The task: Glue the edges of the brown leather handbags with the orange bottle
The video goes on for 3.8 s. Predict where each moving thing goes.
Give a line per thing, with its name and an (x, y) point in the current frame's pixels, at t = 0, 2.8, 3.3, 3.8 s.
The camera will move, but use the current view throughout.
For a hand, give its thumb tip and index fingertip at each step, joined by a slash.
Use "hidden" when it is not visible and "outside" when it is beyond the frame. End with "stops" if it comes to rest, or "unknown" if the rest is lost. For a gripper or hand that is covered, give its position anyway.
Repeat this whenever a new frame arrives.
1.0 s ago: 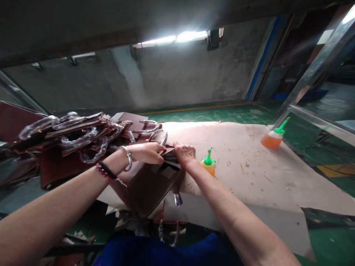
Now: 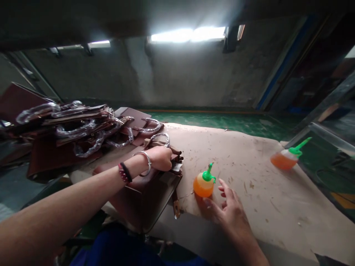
right hand: (208, 196)/(219, 182) (205, 184)/(209, 173) (208, 184)/(204, 170) (209, 182)/(203, 170)

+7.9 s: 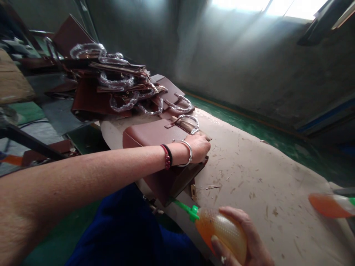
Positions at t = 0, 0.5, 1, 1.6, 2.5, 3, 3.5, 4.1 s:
brown leather handbag with plastic-wrapped handles: (164, 159) (164, 150) (169, 137) (172, 137) (173, 151) (177, 147) (179, 145) (173, 150)
orange glue bottle with green nozzle: hidden (227, 219) (242, 204) (237, 217) (221, 228) (224, 219) (225, 217) (222, 225)
left hand: (199, 155)/(200, 154) (201, 135)/(198, 139) (210, 117)/(207, 121) (211, 131)/(209, 134) (202, 159)/(199, 161) (200, 148)/(197, 150) (200, 160)/(197, 164) (194, 176)/(185, 181)

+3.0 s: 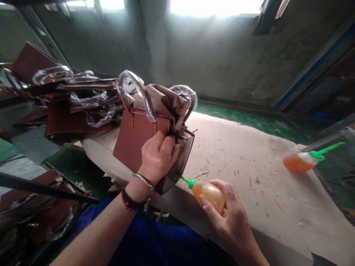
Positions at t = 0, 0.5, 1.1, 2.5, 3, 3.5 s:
brown leather handbag with plastic-wrapped handles: (153, 144) (154, 142) (147, 146) (148, 141) (166, 126) (149, 144)
orange glue bottle with green nozzle: (209, 197) (209, 195) (207, 202) (207, 204) (216, 181) (205, 194)
left hand: (173, 140)/(172, 142) (176, 151)/(174, 155) (170, 165)/(165, 172) (165, 152)/(158, 158) (173, 130)/(168, 140) (153, 163)/(150, 169)
right hand: (205, 194)/(210, 183) (204, 193)/(210, 183) (203, 201)/(208, 188) (204, 202)/(208, 189) (215, 176)/(219, 171) (201, 192)/(207, 182)

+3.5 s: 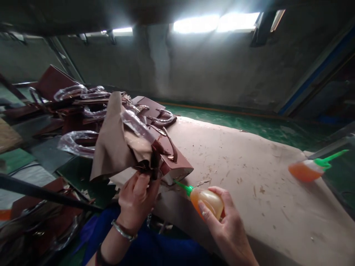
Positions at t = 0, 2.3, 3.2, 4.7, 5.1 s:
brown leather handbag with plastic-wrapped handles: (153, 154) (160, 160) (156, 159) stops
orange glue bottle with green nozzle: (206, 202) (207, 189) (195, 205) (201, 203) (204, 193)
left hand: (156, 171)/(153, 177) (160, 186)/(156, 192) (149, 184)/(148, 200) (148, 181)/(146, 199) (147, 181)/(145, 201)
right hand: (203, 200)/(208, 191) (203, 187)/(210, 178) (191, 207)/(195, 193) (197, 203)/(203, 189) (199, 192)/(206, 181)

